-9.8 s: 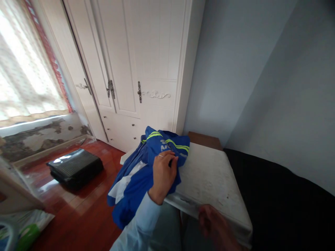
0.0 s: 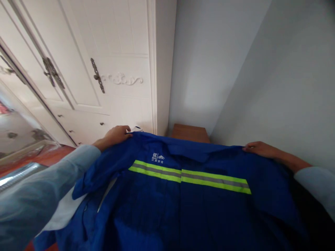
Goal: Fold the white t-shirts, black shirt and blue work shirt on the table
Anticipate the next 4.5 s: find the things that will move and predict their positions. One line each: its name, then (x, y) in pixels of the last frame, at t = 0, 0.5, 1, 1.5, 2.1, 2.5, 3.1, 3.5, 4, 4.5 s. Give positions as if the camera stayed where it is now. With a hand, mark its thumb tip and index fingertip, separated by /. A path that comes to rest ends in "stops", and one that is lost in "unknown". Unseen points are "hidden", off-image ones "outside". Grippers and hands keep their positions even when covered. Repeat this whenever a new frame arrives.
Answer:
left hand: (133, 136)/(132, 134) (169, 156)/(168, 143) (171, 156)/(170, 148) (173, 159)/(173, 151) stops

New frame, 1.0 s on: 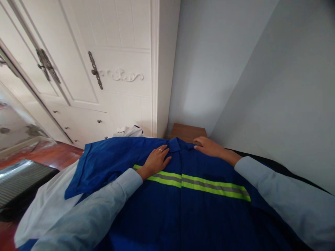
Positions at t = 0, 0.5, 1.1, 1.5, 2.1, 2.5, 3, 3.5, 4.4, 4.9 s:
right hand: (195, 145)/(193, 141) (193, 149)/(187, 139) (204, 159)/(195, 155) (184, 155)/(185, 146) (187, 160)/(191, 151) (220, 170)/(222, 159) (272, 176)/(278, 175) (283, 200)/(296, 214) (276, 197)/(285, 199) (326, 174)/(317, 166)

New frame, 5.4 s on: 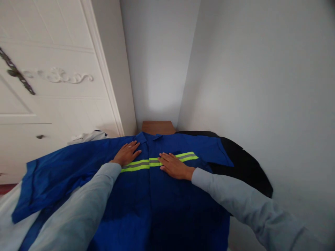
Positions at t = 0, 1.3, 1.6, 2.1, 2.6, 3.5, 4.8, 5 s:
blue work shirt with reflective stripe: (150, 190) (152, 191) (152, 192) (154, 198) (154, 198) (154, 199) stops
left hand: (140, 151)/(139, 144) (169, 179)/(164, 162) (164, 185)/(162, 167) (162, 189)/(161, 173) (112, 244)/(112, 209) (31, 160)/(25, 162) unknown
right hand: (160, 167)/(158, 158) (223, 160)/(231, 157) (228, 153)/(231, 155) (195, 164)/(192, 155) (171, 188)/(169, 172) (174, 187)/(170, 172) (172, 188)/(169, 172) (171, 189)/(168, 172)

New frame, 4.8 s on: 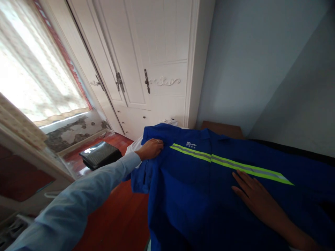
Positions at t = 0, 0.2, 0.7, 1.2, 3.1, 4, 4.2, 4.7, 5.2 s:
right hand: (233, 191)/(231, 175) (232, 189)/(230, 174) (240, 197)/(241, 181) outside/(317, 234) outside outside outside (243, 172)/(243, 162) (254, 177)/(254, 165)

